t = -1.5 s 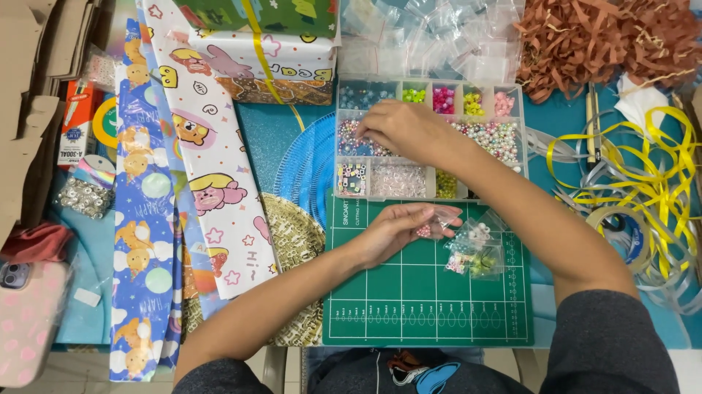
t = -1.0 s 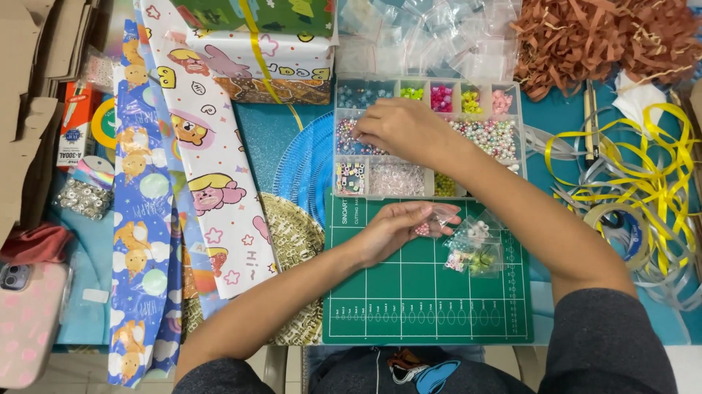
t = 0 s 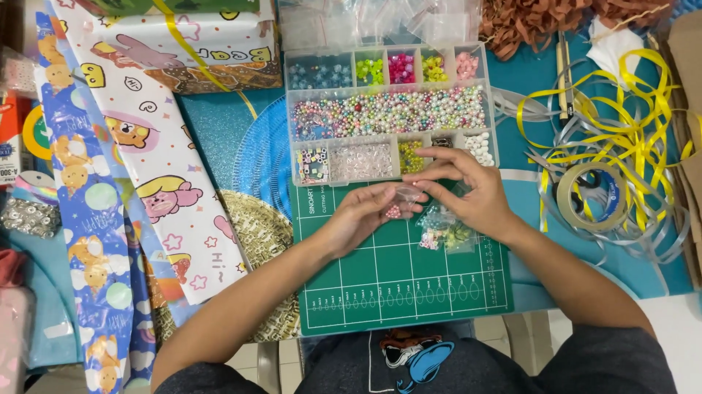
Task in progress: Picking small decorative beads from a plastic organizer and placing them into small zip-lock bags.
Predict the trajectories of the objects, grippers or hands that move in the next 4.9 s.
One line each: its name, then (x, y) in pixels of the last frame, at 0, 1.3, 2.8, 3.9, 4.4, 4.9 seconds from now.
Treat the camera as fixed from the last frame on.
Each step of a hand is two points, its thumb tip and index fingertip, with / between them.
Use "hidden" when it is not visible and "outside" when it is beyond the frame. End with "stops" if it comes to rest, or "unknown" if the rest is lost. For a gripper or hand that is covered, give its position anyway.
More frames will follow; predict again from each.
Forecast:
right hand: (417, 183)/(414, 153) (329, 140)/(319, 140) (417, 184)/(426, 166) (402, 152)/(397, 154) (311, 113)/(303, 113) (315, 111)/(294, 100)

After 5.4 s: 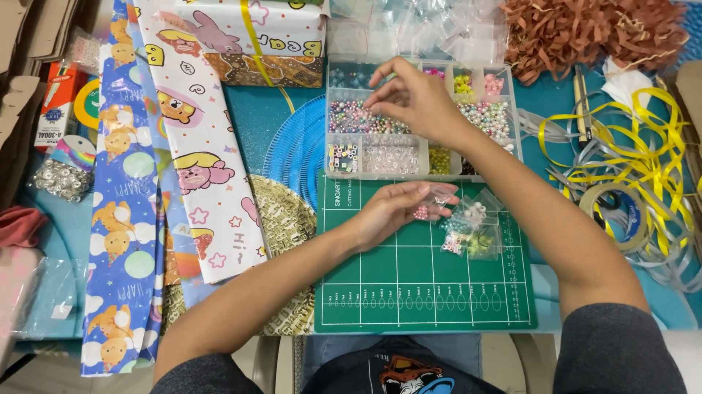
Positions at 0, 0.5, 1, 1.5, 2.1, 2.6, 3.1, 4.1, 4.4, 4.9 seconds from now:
right hand: (372, 108)/(371, 85) (393, 113)/(391, 92) (359, 110)/(365, 109) (357, 120)/(362, 118) (353, 126)/(353, 123) (424, 148)/(424, 137) (448, 180)/(447, 170) (449, 177)/(444, 173) (449, 179)/(442, 174) (446, 183)/(440, 174)

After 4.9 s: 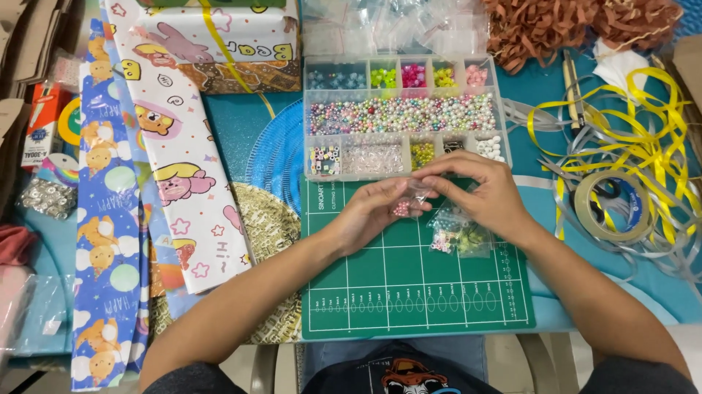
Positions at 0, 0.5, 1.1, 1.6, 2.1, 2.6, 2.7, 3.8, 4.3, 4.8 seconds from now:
right hand: (424, 181)/(418, 173) (356, 127)/(347, 125) (342, 135)/(339, 127) (338, 123)/(340, 122) (334, 124)/(330, 120) (327, 111)/(322, 110) (329, 111)/(323, 108) (338, 117)/(333, 117) (348, 134)/(347, 133) (350, 128)/(349, 127)

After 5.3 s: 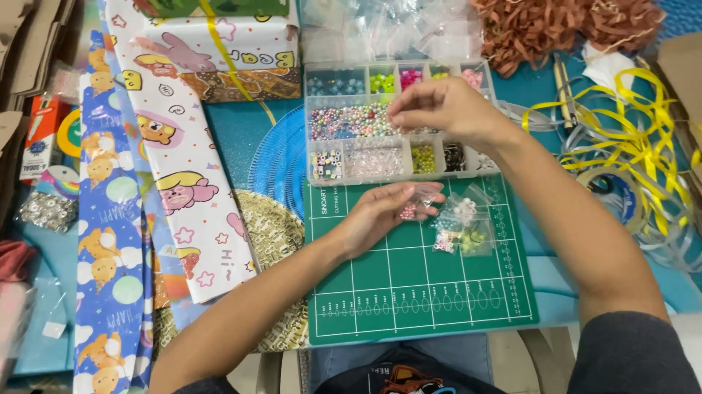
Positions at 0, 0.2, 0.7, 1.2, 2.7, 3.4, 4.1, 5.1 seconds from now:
right hand: (394, 123)/(387, 116) (441, 160)/(438, 147) (455, 175)/(454, 168) (445, 183)/(445, 181) (450, 180)/(457, 152) (443, 190)/(445, 158) (438, 193)/(436, 160) (318, 141)/(312, 143)

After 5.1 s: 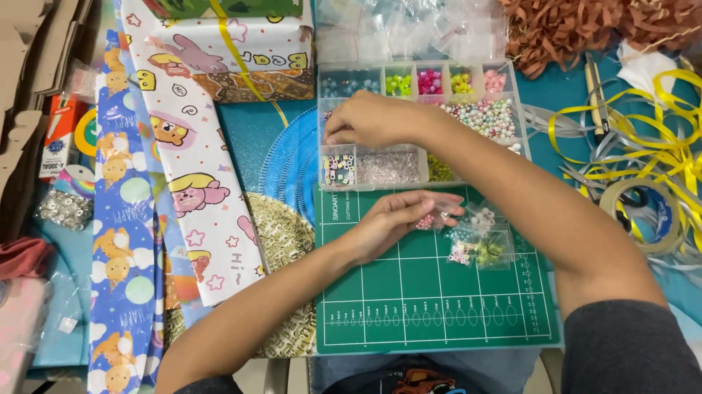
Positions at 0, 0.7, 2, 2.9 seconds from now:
right hand: (332, 145)/(325, 147) (473, 108)/(461, 107) (372, 140)/(359, 139) (454, 138)/(453, 141)

